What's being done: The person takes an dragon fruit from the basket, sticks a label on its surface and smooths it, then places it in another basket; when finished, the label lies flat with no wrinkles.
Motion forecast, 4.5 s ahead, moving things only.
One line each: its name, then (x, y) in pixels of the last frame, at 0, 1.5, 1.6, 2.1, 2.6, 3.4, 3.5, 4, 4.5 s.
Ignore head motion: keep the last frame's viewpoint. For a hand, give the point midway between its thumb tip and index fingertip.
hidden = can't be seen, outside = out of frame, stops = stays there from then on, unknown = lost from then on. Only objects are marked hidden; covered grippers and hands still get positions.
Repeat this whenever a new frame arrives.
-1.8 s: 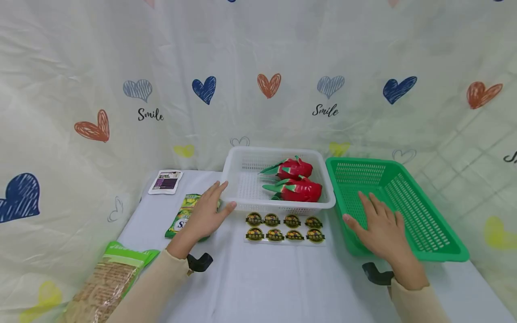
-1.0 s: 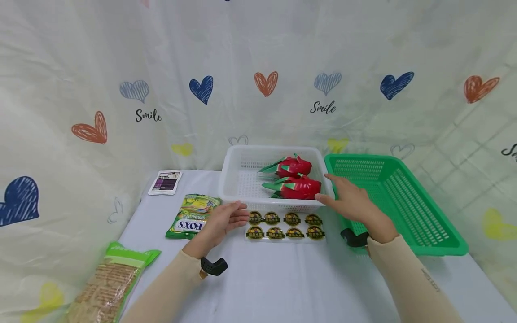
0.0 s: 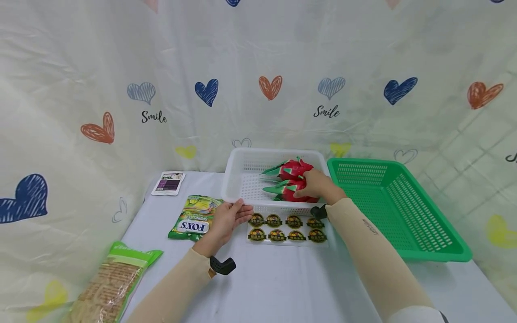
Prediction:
red dragon fruit: (296, 191) (300, 185) (303, 188) (304, 222) (297, 256) (295, 270) (296, 271) (300, 273) (303, 273)
left hand: (252, 202) (251, 202) (252, 202) (251, 201) (251, 201) (251, 201) (251, 201) (256, 208) (257, 219)
right hand: (306, 189) (312, 177) (315, 180) (317, 213) (307, 249) (300, 264) (300, 266) (303, 265) (311, 248)

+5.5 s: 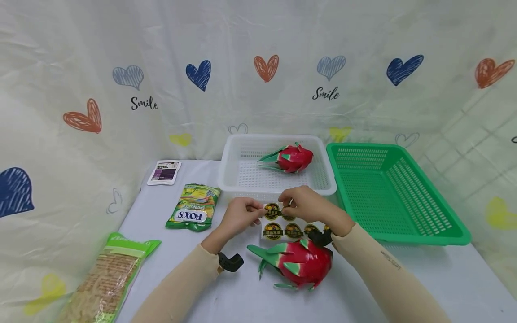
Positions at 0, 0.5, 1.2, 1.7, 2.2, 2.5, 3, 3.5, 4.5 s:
round black and gold label: (272, 212) (275, 216) (283, 215) (286, 213) (297, 230) (304, 239) (316, 256) stops
left hand: (271, 212) (275, 212) (269, 211) (268, 207) (295, 235) (303, 246) (315, 262) (312, 261) (312, 267)
right hand: (288, 209) (288, 212) (292, 211) (298, 210) (306, 221) (319, 237) (330, 255) (331, 259) (332, 254)

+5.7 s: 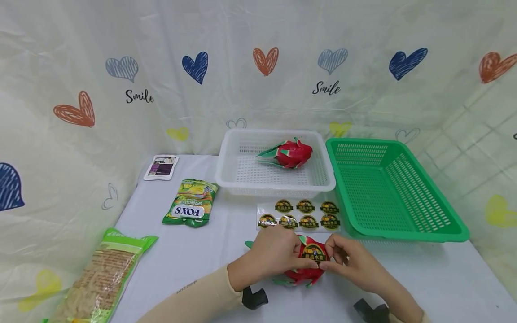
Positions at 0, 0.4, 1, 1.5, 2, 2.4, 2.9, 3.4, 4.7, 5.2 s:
red dragon fruit: (301, 262) (301, 261) (299, 259) (297, 262) (311, 275) (324, 279) (361, 236) (381, 203) (389, 190) (385, 192)
round black and gold label: (313, 256) (313, 256) (314, 257) (313, 259) (327, 269) (346, 267) (387, 227) (408, 197) (408, 179) (405, 184)
left hand: (310, 265) (307, 263) (307, 232) (324, 191) (341, 181) (348, 193) (345, 196) (351, 197) (353, 208) (354, 208)
right hand: (332, 262) (334, 258) (307, 257) (308, 260) (316, 273) (335, 271) (378, 230) (400, 197) (404, 182) (404, 186)

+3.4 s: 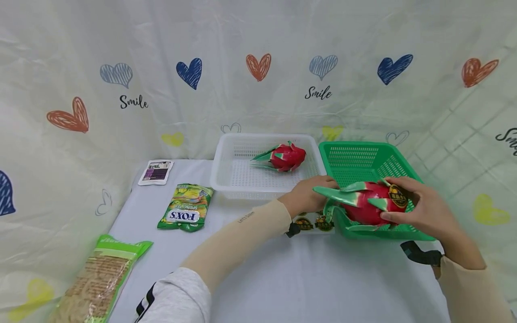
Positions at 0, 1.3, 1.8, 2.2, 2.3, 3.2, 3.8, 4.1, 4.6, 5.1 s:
red dragon fruit: (372, 203) (380, 191) stops
round black and gold label: (397, 196) (398, 180) (395, 184) (395, 187) stops
left hand: (344, 198) (346, 209) (346, 208) (346, 209) (345, 210) (259, 195) (251, 191) stops
right hand: (391, 197) (394, 183) (395, 187) (389, 187) (386, 186) (349, 158) (309, 153) (300, 151) (292, 155) (292, 155)

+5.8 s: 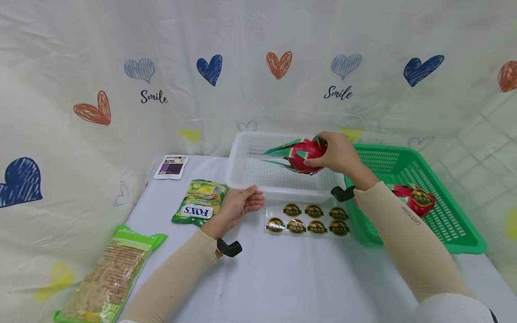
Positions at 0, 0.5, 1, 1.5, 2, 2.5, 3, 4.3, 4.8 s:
red dragon fruit: (305, 156) (315, 182) (313, 232) (304, 265) (300, 274) (298, 279) stops
left hand: (266, 191) (266, 190) (266, 190) (265, 189) (265, 189) (265, 190) (278, 203) (293, 214) (295, 215)
right hand: (317, 154) (328, 181) (326, 230) (316, 262) (305, 273) (303, 276) (330, 240) (310, 213) (309, 214)

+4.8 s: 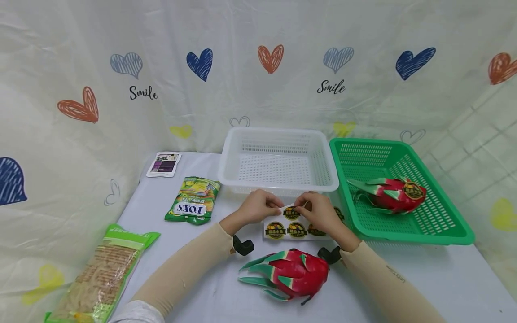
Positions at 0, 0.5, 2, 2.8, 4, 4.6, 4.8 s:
round black and gold label: (292, 212) (296, 210) (312, 278) stops
left hand: (289, 211) (286, 208) (306, 280) (303, 278) (307, 282) (306, 282) (305, 277)
right hand: (303, 209) (308, 208) (327, 277) (326, 274) (329, 279) (328, 273) (326, 270)

